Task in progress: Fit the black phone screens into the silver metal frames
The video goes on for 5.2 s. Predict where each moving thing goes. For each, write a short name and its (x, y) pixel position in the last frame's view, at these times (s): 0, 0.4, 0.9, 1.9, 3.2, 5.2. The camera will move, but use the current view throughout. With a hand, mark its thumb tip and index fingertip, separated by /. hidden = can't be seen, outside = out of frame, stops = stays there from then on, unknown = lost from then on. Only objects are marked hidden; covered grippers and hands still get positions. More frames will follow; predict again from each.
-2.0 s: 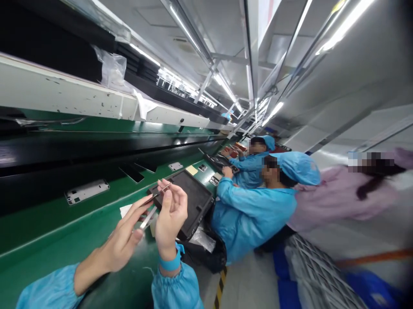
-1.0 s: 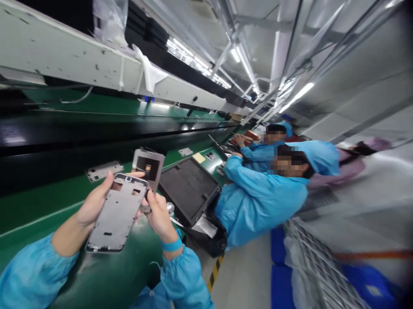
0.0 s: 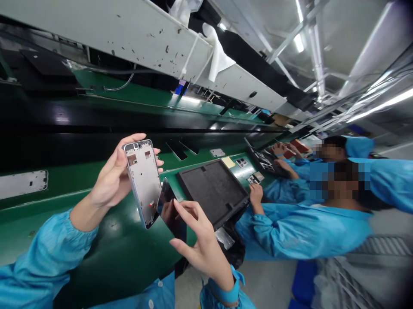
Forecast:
silver metal phone frame: (143, 183) (149, 193) (147, 198) (150, 216) (136, 182) (181, 150)
black phone screen: (172, 212) (166, 198) (152, 193) (150, 216) (136, 182) (181, 150)
left hand: (131, 141)/(146, 138) (153, 171)/(156, 155) (164, 174)/(161, 160) (180, 185)/(181, 188) (118, 143)/(132, 143) (206, 133)/(203, 136)
right hand: (170, 240)/(173, 201) (160, 236)/(169, 188) (147, 220)/(163, 178) (187, 192)/(184, 213) (138, 230)/(132, 243) (258, 204)/(243, 204)

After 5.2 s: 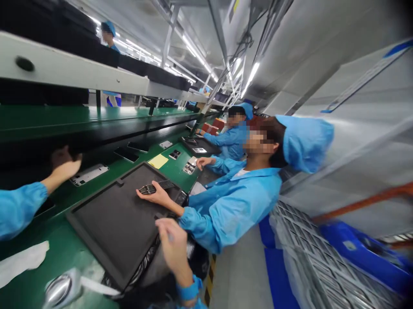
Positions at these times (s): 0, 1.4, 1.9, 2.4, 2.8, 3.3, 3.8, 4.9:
silver metal phone frame: (166, 144) (170, 142) (91, 144) (16, 180) outside outside outside hidden
black phone screen: hidden (159, 191) (143, 189) (114, 227) (109, 226) (55, 244) hidden hidden
stack of phone screens: hidden (153, 188) (139, 195) (121, 222) (118, 217) (53, 252) stops
left hand: (87, 150)/(89, 154) (170, 142)/(166, 136) (78, 135)/(72, 123) outside outside outside unknown
right hand: (163, 217)/(155, 220) (165, 185)/(172, 188) (143, 181)/(133, 176) (118, 225)/(120, 201) (113, 236)/(120, 215) (53, 239)/(73, 240) unknown

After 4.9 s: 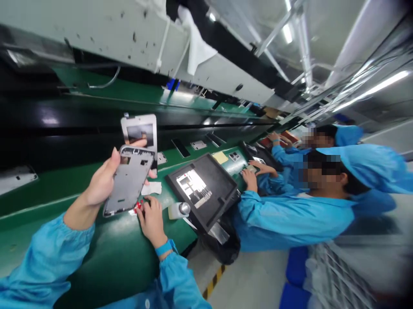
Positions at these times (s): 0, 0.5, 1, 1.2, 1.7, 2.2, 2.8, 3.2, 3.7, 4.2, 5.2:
silver metal phone frame: (128, 181) (136, 212) (138, 219) (145, 189) (140, 184) (150, 198) (146, 188) (153, 222) (153, 217) (135, 191) (138, 199)
black phone screen: (140, 137) (174, 170) (211, 205) (186, 210) (167, 211) (160, 194) (148, 189) (154, 224) (154, 218) (136, 192) (139, 200)
left hand: (117, 144)/(144, 141) (130, 164)/(173, 169) (123, 159)/(169, 164) (122, 148)/(146, 141) (118, 148)/(134, 140) (158, 182)/(154, 163) (146, 162)/(162, 161) (175, 185)/(191, 198) (165, 178)/(173, 183) (130, 154)/(143, 150) (151, 158)/(158, 163)
right hand: (136, 207)/(139, 212) (181, 200)/(163, 202) (203, 240)/(188, 208) (177, 253)/(184, 205) (165, 248)/(167, 207) (151, 232)/(160, 188) (151, 213)/(160, 179) (194, 193)/(171, 213) (179, 198)/(162, 198) (151, 226)/(148, 238) (179, 210)/(153, 196)

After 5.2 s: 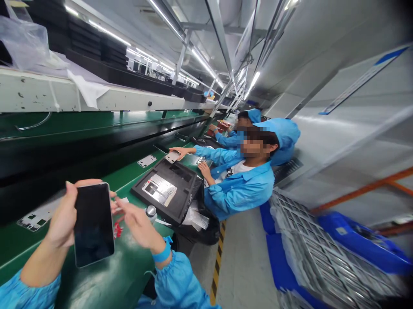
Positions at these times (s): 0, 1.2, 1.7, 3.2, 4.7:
silver metal phone frame: (94, 224) (137, 158) stops
black phone screen: (94, 224) (137, 158) stops
silver metal phone frame: (147, 160) (147, 160) (151, 157) (115, 240) (83, 237)
black phone screen: hidden (179, 168) (183, 167) (122, 192) (70, 173)
right hand: (125, 215)/(109, 215) (181, 175)/(183, 170) (187, 174)/(187, 170) (132, 194)/(133, 184) (94, 186)/(95, 200)

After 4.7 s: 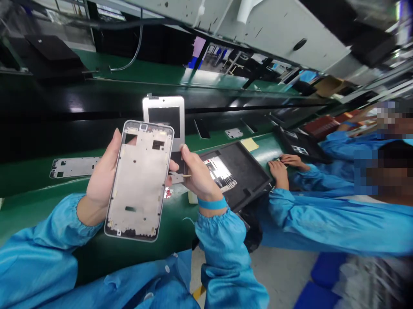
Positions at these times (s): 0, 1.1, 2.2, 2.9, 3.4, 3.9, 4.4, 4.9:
silver metal phone frame: (139, 180) (144, 157) (135, 159) (149, 168) (144, 171) (151, 200) (156, 205) (131, 201)
black phone screen: (165, 120) (207, 171) (177, 177) (162, 174) (150, 161) (150, 198) (155, 204) (135, 200)
left hand: (124, 125)/(169, 134) (112, 113)/(138, 103) (112, 146)/(134, 107) (146, 152)/(152, 125) (151, 157)/(152, 123) (145, 151)/(180, 165) (140, 161)/(170, 169) (109, 169)/(120, 145)
right hand: (184, 146)/(173, 160) (188, 204)/(201, 164) (175, 224)/(188, 173) (152, 209)/(163, 163) (135, 195)/(149, 154) (190, 162)/(161, 190) (185, 180)/(161, 193) (153, 253)/(141, 252)

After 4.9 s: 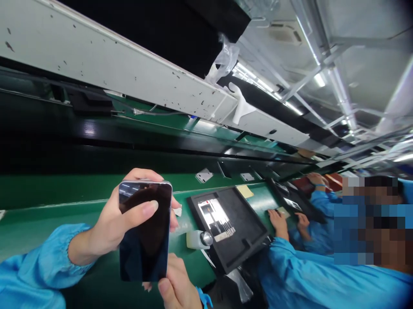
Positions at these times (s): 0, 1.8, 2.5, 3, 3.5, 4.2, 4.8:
silver metal phone frame: (145, 230) (153, 200) (166, 182) (172, 173) stops
black phone screen: (145, 230) (153, 200) (166, 182) (172, 173) stops
silver metal phone frame: (204, 175) (204, 175) (204, 175) (204, 175) (204, 175) (248, 163) (185, 235)
black phone screen: (209, 215) (209, 215) (215, 212) (205, 209) (216, 219) (235, 215) (214, 208)
left hand: (157, 201)/(162, 184) (141, 153)/(164, 167) unknown
right hand: (161, 290)/(142, 292) (184, 220)/(158, 217) (221, 206)/(214, 197) (214, 221)/(225, 217) (231, 222)/(231, 218) (251, 225)/(243, 211) (242, 230)/(235, 227)

